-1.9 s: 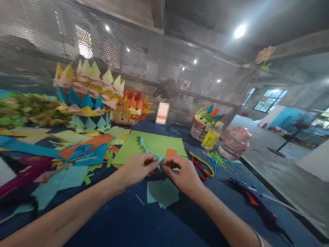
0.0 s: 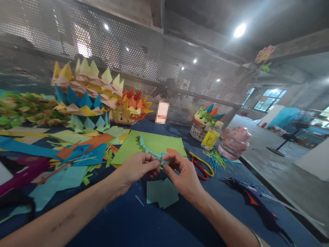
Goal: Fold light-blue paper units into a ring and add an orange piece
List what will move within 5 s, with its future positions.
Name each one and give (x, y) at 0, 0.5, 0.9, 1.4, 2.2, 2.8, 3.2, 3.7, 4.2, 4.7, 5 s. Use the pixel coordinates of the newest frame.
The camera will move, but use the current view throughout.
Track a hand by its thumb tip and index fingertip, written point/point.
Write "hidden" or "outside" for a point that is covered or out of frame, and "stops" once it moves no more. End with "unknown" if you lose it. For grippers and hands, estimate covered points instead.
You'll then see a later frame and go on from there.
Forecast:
left hand: (165, 164)/(160, 168) (165, 164)/(160, 169) (164, 165)/(159, 167) (166, 155)/(164, 164) (162, 166)/(159, 166) (164, 165)/(161, 168) stops
right hand: (164, 165)/(163, 160) (163, 164)/(169, 151) (169, 160)/(167, 153) (167, 160)/(165, 158) (165, 165)/(161, 161) (164, 163)/(164, 162) (164, 163)/(162, 161) (165, 164)/(162, 163) (167, 164)/(161, 164) (166, 162)/(166, 151) (162, 164)/(167, 149)

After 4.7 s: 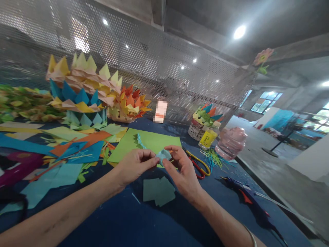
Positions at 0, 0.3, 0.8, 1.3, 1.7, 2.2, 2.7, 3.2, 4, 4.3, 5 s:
light-blue folded paper unit: (163, 156) (163, 157) (158, 151) (160, 151) (160, 154) (158, 155) (161, 155) (161, 155) (161, 156) (161, 157) (160, 159)
left hand: (163, 160)/(157, 166) (163, 162)/(157, 168) (160, 153)/(155, 161) (161, 156)/(156, 162) (160, 150)/(159, 154) (159, 151)/(156, 154) (162, 156)/(159, 155) (161, 153)/(157, 157) (162, 156)/(158, 157) (161, 157)/(157, 157) (161, 161)/(152, 159)
right hand: (164, 160)/(164, 150) (159, 163)/(165, 147) (163, 157)/(161, 154) (161, 159)/(161, 166) (161, 159)/(163, 166) (165, 155)/(161, 161) (164, 155)/(165, 159) (166, 152)/(163, 160) (162, 158)/(165, 162) (161, 161)/(166, 161) (161, 163)/(166, 154)

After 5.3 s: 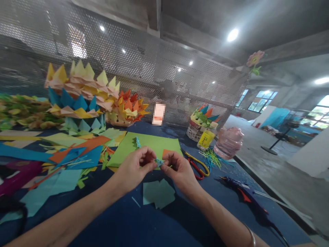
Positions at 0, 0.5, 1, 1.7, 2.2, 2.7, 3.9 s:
left hand: (160, 163)/(155, 160) (157, 161)/(153, 160) (157, 161)/(154, 162) (160, 164)/(157, 161) (161, 161)/(157, 163) (159, 161)/(157, 160) (157, 165)/(149, 172)
right hand: (160, 165)/(163, 160) (162, 163)/(162, 162) (160, 164)/(161, 163) (160, 164)/(160, 163) (161, 165)/(159, 165) (160, 161)/(160, 160) (159, 168)/(161, 170)

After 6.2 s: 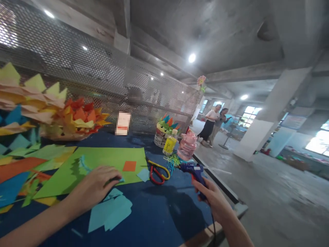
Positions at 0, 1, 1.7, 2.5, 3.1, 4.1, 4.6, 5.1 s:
light-blue folded paper unit: (115, 193) (115, 193) (115, 193) (115, 193) (115, 193) (117, 189) (124, 176) (120, 179)
chain of light-blue paper units: (86, 169) (75, 170) (74, 169) (73, 168) (68, 170) (58, 173) (60, 173) (64, 175)
dark blue hot glue gun: (195, 172) (142, 165) (142, 168) (144, 167) (172, 165) (179, 182) stops
left hand: (122, 180)/(121, 181) (111, 177)/(109, 181) (111, 176)/(108, 183) (109, 175)/(107, 181) (110, 173)/(108, 180) (105, 174)/(107, 178) (104, 174)/(106, 179) (110, 178)/(108, 181)
right hand: (193, 179)/(195, 185) (145, 174)/(146, 170) (145, 176)/(146, 173) (148, 174)/(148, 170) (170, 175)/(176, 174) (119, 184)/(117, 187) (125, 174)/(125, 176) (125, 177)/(120, 179)

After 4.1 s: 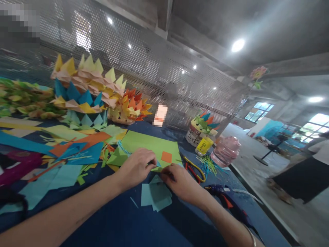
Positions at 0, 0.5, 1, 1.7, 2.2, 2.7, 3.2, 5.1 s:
light-blue folded paper unit: (158, 178) (165, 168) (162, 169) (160, 170) hidden hidden hidden hidden
chain of light-blue paper units: (127, 153) (127, 154) (128, 156) (128, 155) (129, 154) (130, 156) (130, 155) (141, 164)
left hand: (153, 162)/(155, 166) (152, 162)/(153, 166) (156, 166)/(155, 169) (155, 167)/(155, 170) (154, 168)/(155, 174) (159, 171)/(165, 166) (157, 171)/(153, 178) (134, 140)/(127, 138)
right hand: (163, 175)/(161, 177) (169, 167)/(168, 169) (167, 170)/(164, 170) (167, 172)/(164, 173) (163, 174)/(163, 167) (163, 175)/(163, 177) (161, 177)/(159, 177) (170, 172)/(163, 172)

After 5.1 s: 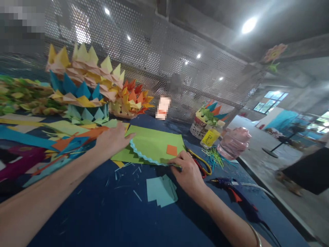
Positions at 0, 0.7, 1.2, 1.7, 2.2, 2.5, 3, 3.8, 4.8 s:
chain of light-blue paper units: (144, 157) (141, 163) (138, 166) (140, 167) (141, 161) (141, 152) (139, 156) (144, 155) (154, 152)
left hand: (135, 133)/(129, 131) (141, 139)/(146, 138) (150, 149)/(153, 149) (152, 154)/(155, 153) (148, 144)/(150, 143) (133, 134)/(135, 132) (126, 135)/(129, 130) (130, 135)/(130, 130) (153, 148)/(154, 150)
right hand: (174, 165)/(167, 165) (171, 166)/(162, 166) (169, 166)/(159, 168) (168, 165)/(158, 168) (173, 158)/(163, 157) (172, 156)/(166, 147) (180, 152)/(181, 141) (169, 165)/(166, 163) (154, 196)/(162, 178)

